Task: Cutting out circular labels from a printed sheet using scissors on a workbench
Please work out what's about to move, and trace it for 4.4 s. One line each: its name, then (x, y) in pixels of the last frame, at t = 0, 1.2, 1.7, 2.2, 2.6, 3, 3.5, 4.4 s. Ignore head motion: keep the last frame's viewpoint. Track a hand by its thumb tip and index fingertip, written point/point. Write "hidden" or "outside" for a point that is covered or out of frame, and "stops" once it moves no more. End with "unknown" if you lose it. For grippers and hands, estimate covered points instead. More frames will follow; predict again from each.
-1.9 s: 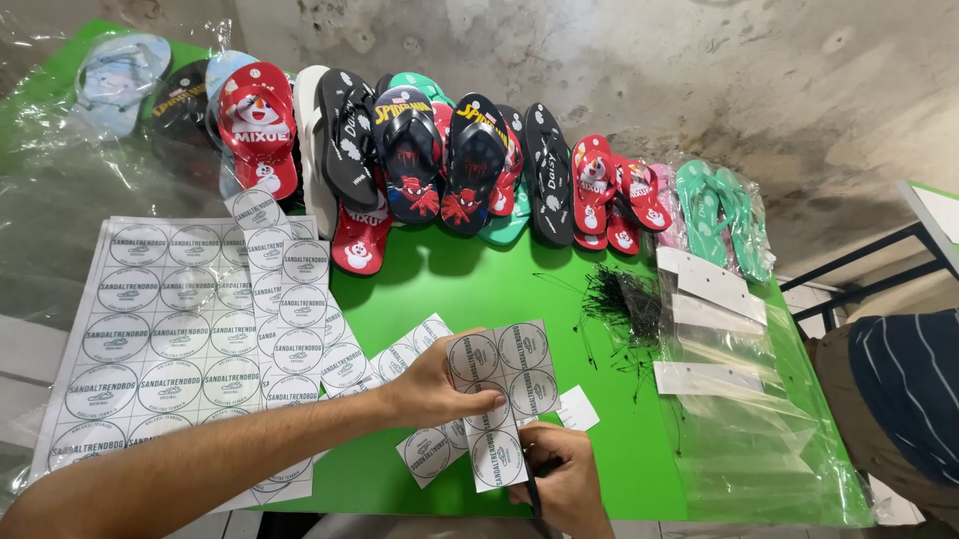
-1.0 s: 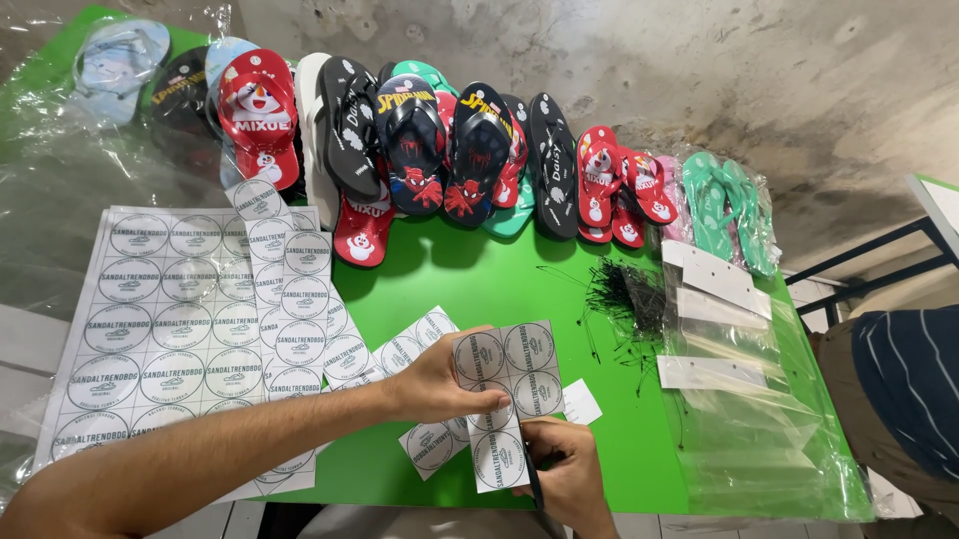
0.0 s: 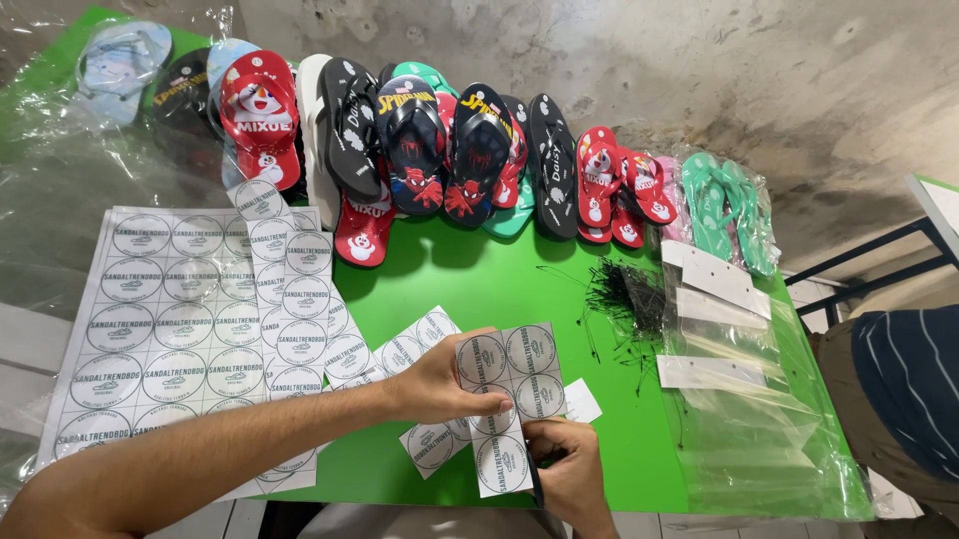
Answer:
black-handled scissors: (533, 473) (533, 472) (533, 471) (539, 462) (536, 468) (585, 445) (567, 451) (547, 450)
small printed sheet of circular labels: (509, 392) (510, 401) (511, 402) (513, 405) (512, 388) (504, 374) (508, 391) (502, 341)
left hand: (510, 404)/(513, 373) (509, 415)/(511, 371) (509, 415)/(513, 373) (509, 415)/(513, 373) (512, 402)/(517, 360) (499, 377)/(503, 373) (498, 394)/(515, 386) (507, 379)/(495, 398)
right hand: (497, 455)/(505, 440) (499, 454)/(510, 446) (498, 453)/(512, 448) (510, 447)/(514, 443) (497, 455)/(505, 437) (559, 437)/(563, 432) (533, 460)/(543, 405) (514, 450)/(530, 384)

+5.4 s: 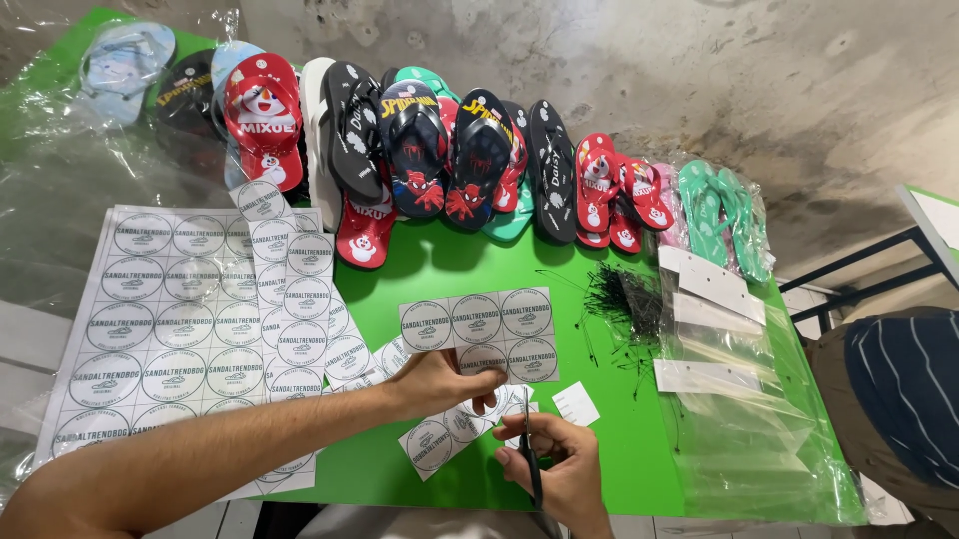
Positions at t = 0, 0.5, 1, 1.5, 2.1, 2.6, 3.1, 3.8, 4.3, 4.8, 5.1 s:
left hand: (505, 377)/(498, 396) (507, 385)/(502, 394) (502, 386)/(503, 403) (506, 391)/(497, 410) (508, 393)/(502, 404) (508, 390)/(496, 407) (509, 390)/(500, 402) (507, 391)/(495, 406) (507, 392)/(489, 415) (512, 396)/(490, 418) (513, 399)/(492, 419)
right hand: (496, 453)/(505, 423) (488, 462)/(494, 448) (486, 463)/(493, 447) (488, 459)/(494, 448) (488, 459)/(497, 447) (490, 456)/(496, 449) (490, 455)/(498, 450) stops

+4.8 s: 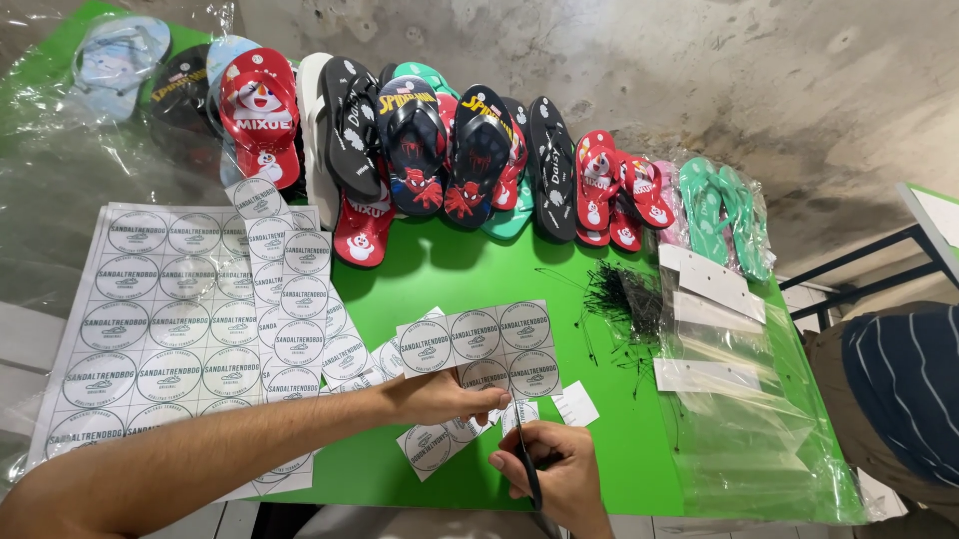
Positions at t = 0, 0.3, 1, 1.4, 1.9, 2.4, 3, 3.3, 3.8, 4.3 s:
small printed sheet of circular labels: (485, 347) (487, 350) (490, 358) (489, 361) (492, 363) (492, 366) (494, 369) stops
left hand: (511, 398)/(489, 419) (512, 401)/(491, 421) (512, 409)/(491, 425) (513, 414)/(496, 429) (515, 416)/(498, 429) (515, 419)/(510, 425) (517, 424)/(506, 432) (516, 416)/(502, 429) (411, 367)/(502, 375) (503, 379)/(500, 373)

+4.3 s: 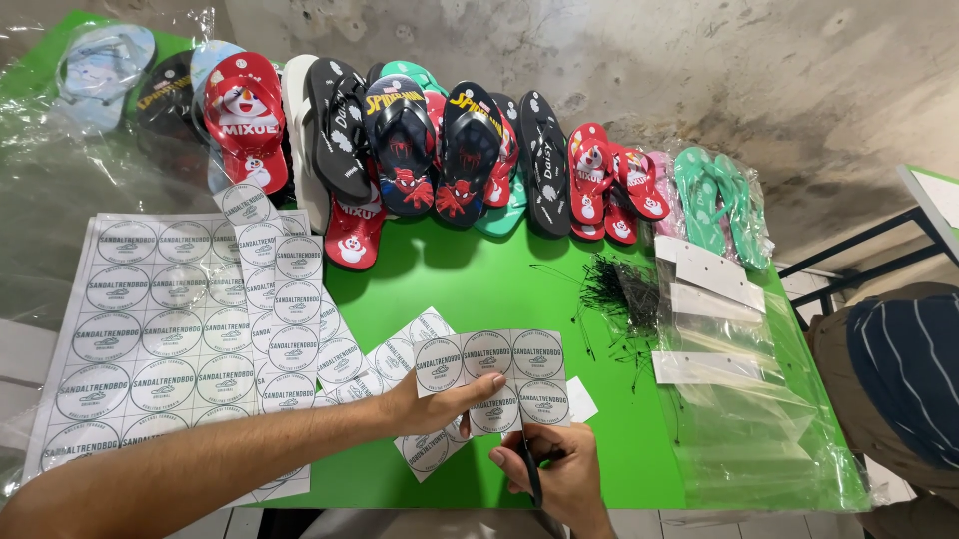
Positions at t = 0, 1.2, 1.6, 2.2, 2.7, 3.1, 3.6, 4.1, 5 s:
black-handled scissors: (526, 452) (529, 455) (529, 454) (535, 450) (563, 442) (575, 428) (608, 425) (573, 436) (536, 446)
small printed sheet of circular labels: (496, 370) (497, 377) (497, 376) (484, 355) (479, 379) (481, 381) (526, 353) (516, 325) (513, 330)
left hand: (498, 379)/(497, 373) (506, 389)/(495, 418) (507, 387)/(509, 403) (489, 362)/(509, 353) (488, 385)/(500, 380) (489, 390)/(486, 400) (503, 377)/(506, 374) (507, 386)/(511, 377) (502, 383)/(519, 344)
right hand: (490, 450)/(500, 455) (493, 455)/(510, 462) (494, 454)/(513, 464) (501, 458)/(512, 450) (539, 452)/(546, 389) (563, 438)/(539, 396) (594, 434)/(578, 388) (562, 448)/(544, 380) (508, 458)/(514, 435)

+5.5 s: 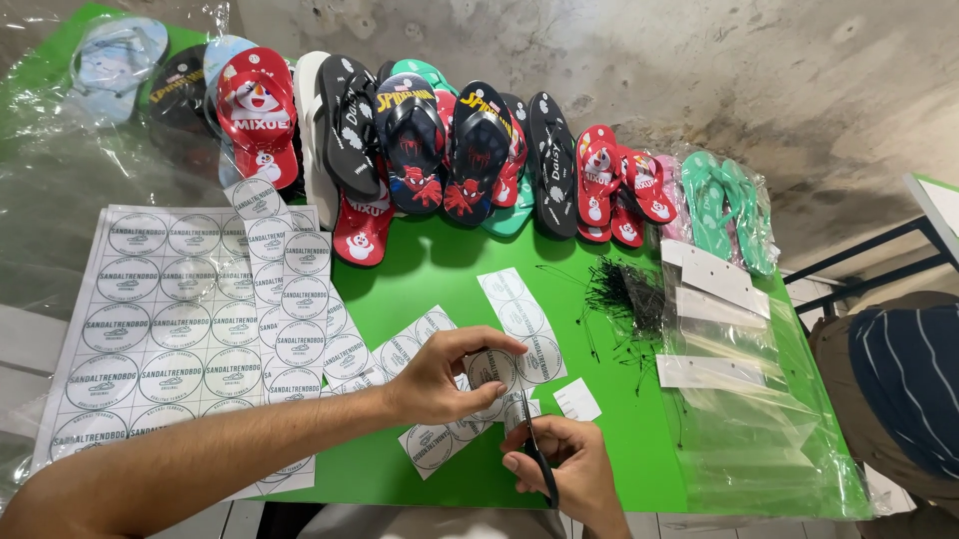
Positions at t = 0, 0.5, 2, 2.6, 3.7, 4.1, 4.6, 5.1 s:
left hand: (501, 385)/(524, 348) (501, 386)/(525, 352) (504, 394)/(526, 355) (508, 401)/(529, 358) (509, 406)/(531, 361) (509, 409)/(532, 366) (509, 413)/(534, 368) (512, 418)/(537, 372)

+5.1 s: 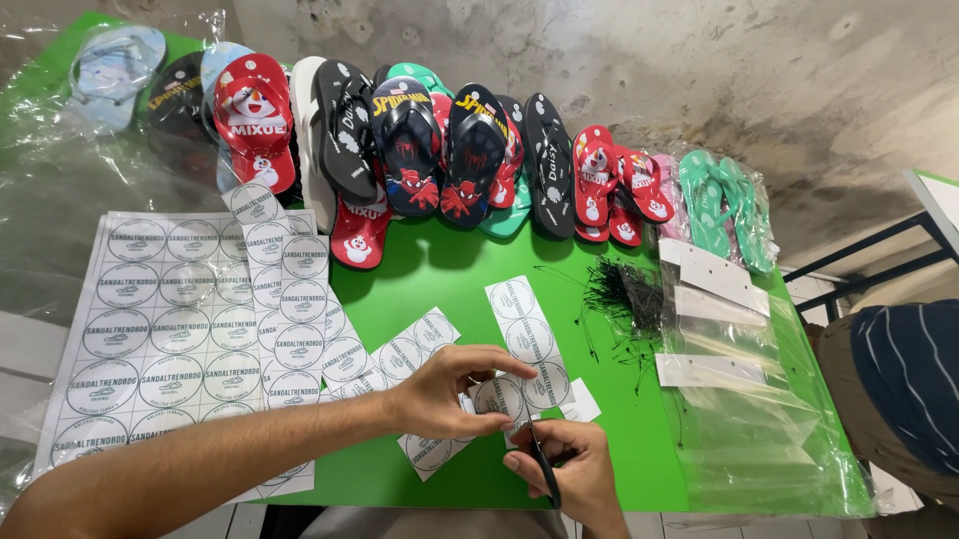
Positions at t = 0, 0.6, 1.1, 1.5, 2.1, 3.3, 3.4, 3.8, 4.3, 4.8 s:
black-handled scissors: (536, 446) (538, 448) (538, 449) (537, 450) (536, 454) (532, 447) (535, 447) (571, 433) (584, 427) (612, 414)
small printed sheet of circular labels: (524, 344) (529, 348) (532, 354) (528, 352) (531, 356) (522, 345) (520, 337) (514, 330) (514, 385) (540, 387)
left hand: (510, 419)/(534, 373) (509, 420)/(535, 375) (508, 427)/(537, 385) (511, 433)/(539, 384) (513, 440)/(541, 390) (507, 422)/(536, 376) (508, 413)/(532, 363) (494, 402)/(529, 359) (489, 353)/(485, 308) (505, 394)/(507, 388)
right hand: (504, 456)/(510, 447) (503, 456)/(510, 446) (503, 458)/(510, 451) (502, 461)/(507, 454) (500, 461)/(513, 465) (497, 458)/(512, 456) (497, 457)/(512, 454) (538, 433)/(556, 399) (550, 430)/(563, 398) (577, 412)/(597, 383)

